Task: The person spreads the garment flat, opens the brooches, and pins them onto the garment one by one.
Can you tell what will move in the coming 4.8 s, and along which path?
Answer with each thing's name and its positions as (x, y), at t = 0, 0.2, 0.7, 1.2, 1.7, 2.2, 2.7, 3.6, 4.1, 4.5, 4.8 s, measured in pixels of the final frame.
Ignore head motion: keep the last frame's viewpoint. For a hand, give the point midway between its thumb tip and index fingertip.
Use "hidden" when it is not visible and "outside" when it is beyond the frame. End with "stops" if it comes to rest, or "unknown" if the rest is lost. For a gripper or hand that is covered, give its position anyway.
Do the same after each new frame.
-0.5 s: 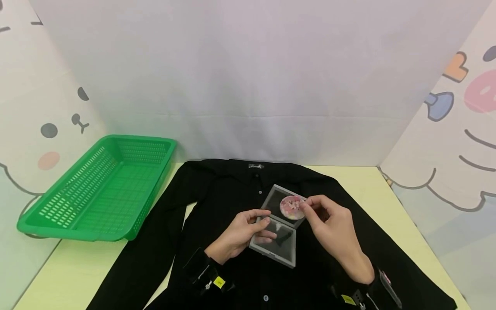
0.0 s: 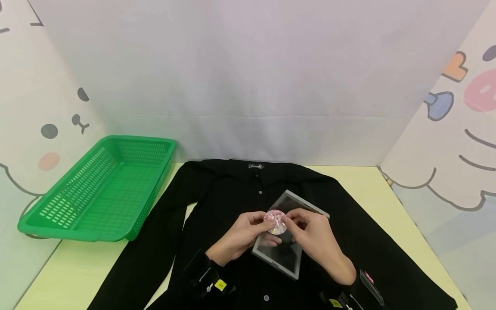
round pink brooch: (276, 221) (272, 219) (262, 210) (243, 198) (244, 200) (256, 207) (256, 207) (248, 200) (251, 206) (249, 224) (250, 228)
gray hinged display case: (288, 232) (284, 229) (279, 221) (272, 219) (269, 220) (277, 230) (278, 232) (273, 220) (313, 204) (356, 190) (363, 189)
left hand: (280, 221) (276, 218) (268, 208) (250, 194) (247, 195) (261, 202) (262, 204) (255, 194) (257, 202) (255, 221) (254, 227)
right hand: (287, 219) (292, 214) (310, 198) (295, 223) (279, 222) (275, 224) (272, 226) (292, 212) (331, 194) (371, 188) (380, 188)

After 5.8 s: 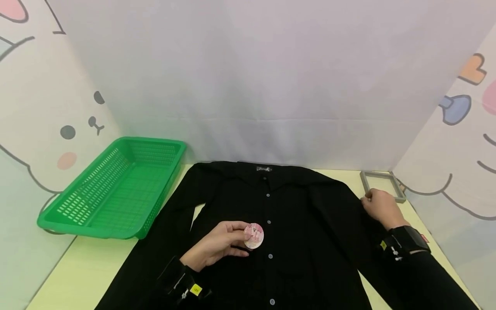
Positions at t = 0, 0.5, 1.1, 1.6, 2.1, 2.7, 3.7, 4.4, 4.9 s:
round pink brooch: (253, 236) (260, 236) (265, 231) (256, 225) (251, 229) (256, 221) (258, 224) (250, 218) (239, 213)
left hand: (257, 233) (260, 236) (264, 230) (257, 220) (255, 215) (255, 214) (258, 217) (253, 213) (244, 208)
right hand: (366, 199) (365, 193) (281, 225) (264, 221) (261, 221) (261, 219) (264, 222) (260, 219) (266, 217)

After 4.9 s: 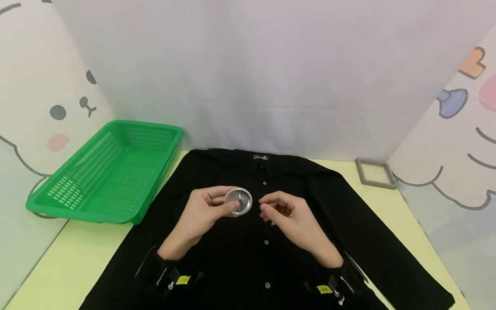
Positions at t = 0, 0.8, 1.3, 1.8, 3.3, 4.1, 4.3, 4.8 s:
round pink brooch: (238, 201) (221, 170) (226, 173) (231, 178) stops
left hand: (243, 196) (227, 168) (233, 173) (238, 179) stops
right hand: (265, 206) (254, 179) (242, 183) stops

